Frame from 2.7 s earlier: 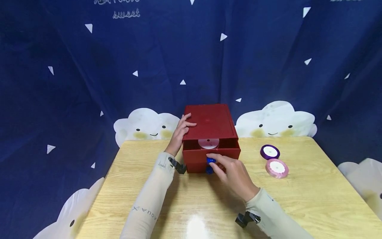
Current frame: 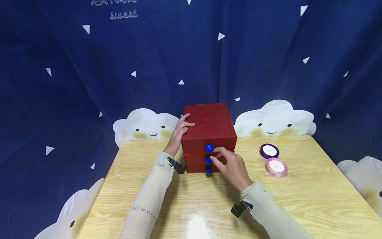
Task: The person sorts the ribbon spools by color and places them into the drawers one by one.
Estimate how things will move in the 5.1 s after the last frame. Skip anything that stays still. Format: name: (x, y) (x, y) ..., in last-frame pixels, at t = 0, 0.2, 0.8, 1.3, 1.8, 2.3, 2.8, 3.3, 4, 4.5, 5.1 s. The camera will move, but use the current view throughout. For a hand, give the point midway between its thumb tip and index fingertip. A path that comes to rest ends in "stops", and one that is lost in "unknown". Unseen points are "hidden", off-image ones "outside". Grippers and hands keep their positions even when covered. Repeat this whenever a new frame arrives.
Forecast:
middle red drawer with blue knob: (208, 158) (208, 158) (209, 158) (209, 158) (208, 162) (209, 164) (210, 167) (211, 170) (211, 174) (212, 176) (211, 178)
right hand: (213, 156) (212, 159) (207, 161) (208, 162) (208, 167) (209, 173) (209, 177) (210, 182) (210, 193) (211, 197) (211, 202)

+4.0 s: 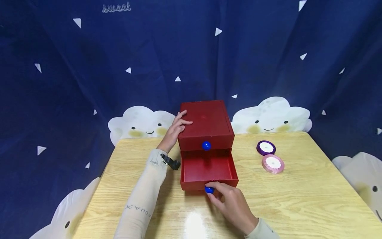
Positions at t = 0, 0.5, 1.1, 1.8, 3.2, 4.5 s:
right hand: (208, 191) (208, 195) (208, 201) (209, 202) (239, 205) (259, 176)

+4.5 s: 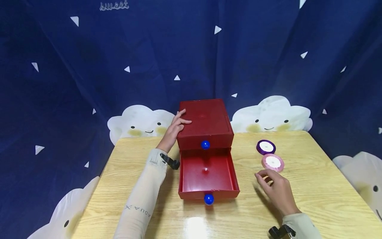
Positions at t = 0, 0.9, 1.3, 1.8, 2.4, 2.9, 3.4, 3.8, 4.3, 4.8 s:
pink ribbon spool: (273, 163) (272, 163) (273, 164) (273, 164) (272, 164) (272, 166) (269, 165) (263, 161) (255, 159) (243, 160)
right hand: (259, 175) (267, 166) (268, 165) (269, 163) (269, 162) (269, 164) (267, 164) (261, 161) (253, 160) (242, 162)

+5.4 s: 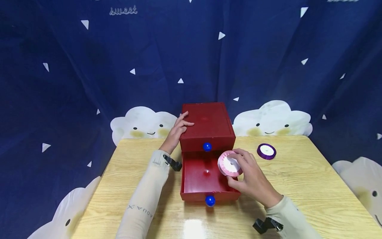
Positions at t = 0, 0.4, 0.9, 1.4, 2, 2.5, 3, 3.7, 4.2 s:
pink ribbon spool: (230, 163) (222, 166) (214, 169) (208, 170) stops
right hand: (229, 167) (220, 169) (212, 173) (207, 173) (206, 175) (207, 175) (206, 173) (215, 174) (221, 190)

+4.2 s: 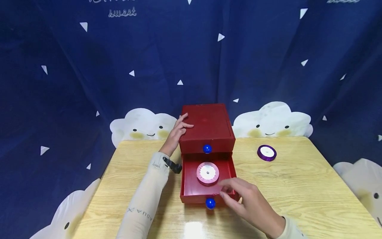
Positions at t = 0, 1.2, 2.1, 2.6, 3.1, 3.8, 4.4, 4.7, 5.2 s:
middle red drawer with blue knob: (209, 179) (209, 179) (209, 178) (208, 175) (208, 173) (208, 171) (209, 167) (208, 166) (207, 163)
pink ribbon spool: (208, 173) (208, 173) (208, 172) (207, 167) (207, 163) (207, 160) (207, 157) stops
right hand: (221, 192) (210, 209) (208, 202) (208, 195) (208, 190) (208, 185) (209, 177) (208, 174) (208, 169)

